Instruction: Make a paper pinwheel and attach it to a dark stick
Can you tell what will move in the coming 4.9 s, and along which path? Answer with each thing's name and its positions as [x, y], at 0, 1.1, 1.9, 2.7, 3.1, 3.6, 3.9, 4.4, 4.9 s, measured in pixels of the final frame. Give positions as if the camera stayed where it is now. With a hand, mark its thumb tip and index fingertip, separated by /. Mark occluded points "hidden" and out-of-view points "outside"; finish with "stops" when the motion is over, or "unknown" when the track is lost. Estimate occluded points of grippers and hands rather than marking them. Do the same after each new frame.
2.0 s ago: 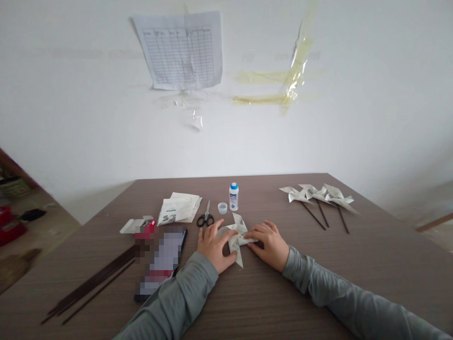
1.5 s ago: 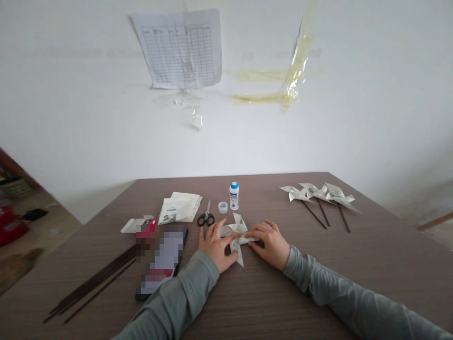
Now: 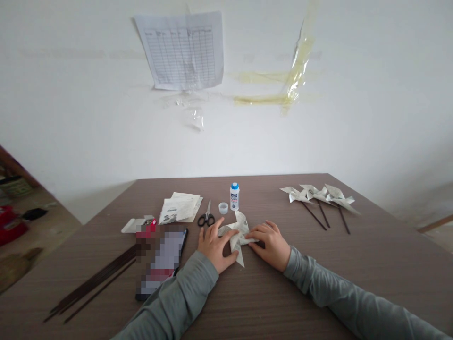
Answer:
left hand: [230, 253]/[236, 232] [232, 255]/[237, 233] [232, 253]/[237, 235] [232, 253]/[237, 234] [232, 252]/[236, 236] [231, 245]/[235, 229] [220, 237]/[224, 222] [150, 221]/[156, 222] [144, 225]/[149, 230]
right hand: [251, 243]/[242, 242] [250, 243]/[241, 242] [250, 243]/[242, 241] [251, 243]/[243, 241] [251, 241]/[241, 233] [259, 228]/[253, 229] stops

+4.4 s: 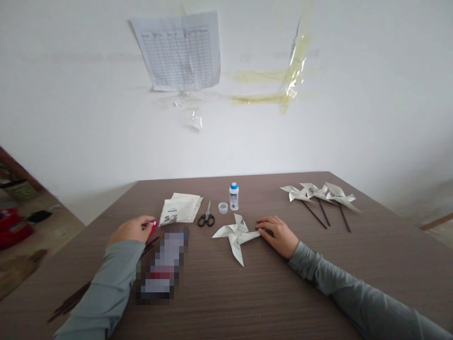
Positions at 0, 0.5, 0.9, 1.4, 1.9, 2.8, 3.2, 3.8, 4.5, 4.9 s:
small metal pin: hidden hidden hidden hidden hidden hidden hidden [229, 230] [237, 234] [239, 236]
left hand: [149, 222]/[155, 223] [143, 226]/[148, 231] [143, 226]/[147, 231] [160, 216]/[161, 220] [205, 229]/[209, 232] [201, 239]/[208, 240] [203, 238]/[209, 240] [222, 230]/[226, 233] [233, 234]/[236, 236] [233, 237]/[235, 238]
right hand: [258, 229]/[253, 230] [258, 231]/[253, 230] [257, 231]/[253, 231] [258, 231]/[253, 231] [258, 231]/[253, 231] [258, 230]/[253, 230] [258, 230]/[253, 230] [249, 225]/[244, 227] [239, 235]/[236, 239] [240, 235]/[240, 238]

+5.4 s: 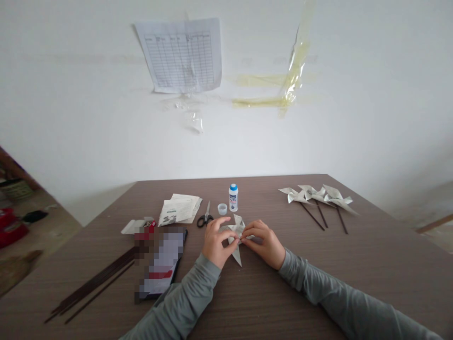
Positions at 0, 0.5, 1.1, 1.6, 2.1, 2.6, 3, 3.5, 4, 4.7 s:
left hand: [232, 237]/[236, 239] [229, 230]/[232, 230] [228, 230]/[229, 228] [232, 231]/[231, 226] [231, 234]/[232, 234] [233, 232]/[233, 233] [233, 236]/[235, 236] [235, 239]/[235, 238] [238, 240]/[237, 236] [238, 244]/[237, 243]
right hand: [239, 238]/[239, 240] [241, 235]/[241, 238] [243, 237]/[244, 238] [241, 235]/[246, 238] [241, 240]/[242, 242] [241, 239]/[241, 241] [242, 238]/[243, 240] [241, 238]/[242, 239] [242, 237]/[246, 234] [242, 242]/[243, 239]

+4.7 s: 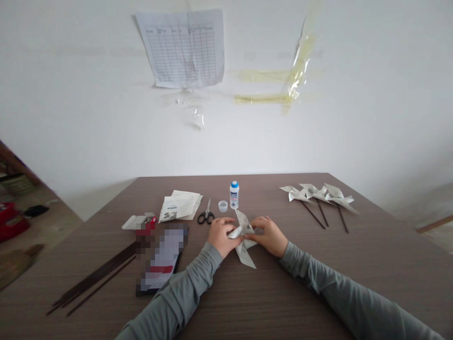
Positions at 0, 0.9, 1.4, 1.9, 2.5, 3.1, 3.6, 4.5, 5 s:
left hand: [238, 240]/[237, 238] [238, 238]/[237, 239] [238, 238]/[237, 239] [238, 238]/[237, 238] [237, 235]/[236, 231] [234, 232]/[232, 230] [233, 233]/[229, 229] [221, 249]/[222, 234] [151, 238]/[156, 241]

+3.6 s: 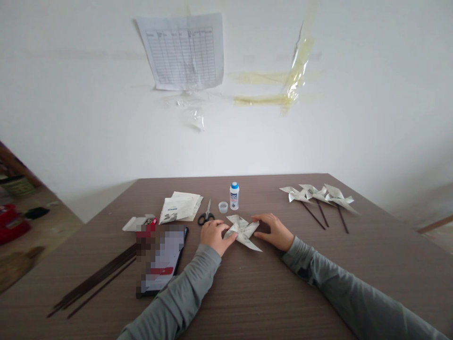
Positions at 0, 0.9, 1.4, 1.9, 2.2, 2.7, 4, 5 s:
thin dark stick: [105, 284] [105, 284] [105, 284] [139, 252] [140, 252] [159, 237] [204, 244] [205, 244]
left hand: [234, 234]/[230, 230] [222, 250]/[223, 235] [153, 240]/[158, 242] [136, 251]/[140, 256] [138, 250]/[140, 257] [168, 231]/[169, 237] [214, 234]/[219, 236] [214, 238]/[217, 243]
right hand: [253, 235]/[248, 221] [261, 235]/[257, 221] [261, 235]/[257, 221] [261, 235]/[256, 222] [262, 235]/[257, 222] [262, 235]/[256, 222] [260, 222]/[255, 214] [245, 230]/[245, 224]

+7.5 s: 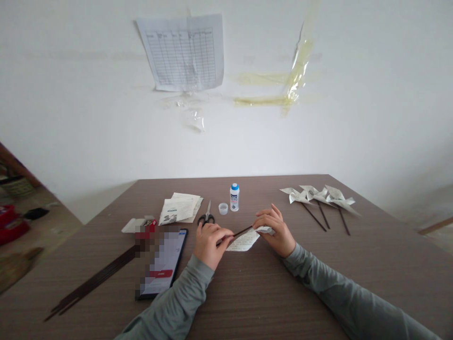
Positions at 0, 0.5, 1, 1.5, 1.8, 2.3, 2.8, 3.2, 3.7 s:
thin dark stick: [228, 239] [228, 238] [228, 238] [228, 238] [228, 237] [228, 249] stops
left hand: [228, 235]/[233, 237] [228, 235]/[233, 237] [225, 235]/[233, 235] [221, 241]/[233, 234] [221, 237]/[226, 239] [224, 248]/[229, 251] [221, 246]/[228, 245] stops
right hand: [255, 226]/[251, 230] [255, 227]/[247, 226] [253, 229]/[248, 227] [253, 228]/[248, 227] [252, 229]/[250, 227] [253, 240]/[259, 240] [254, 241]/[260, 243] stops

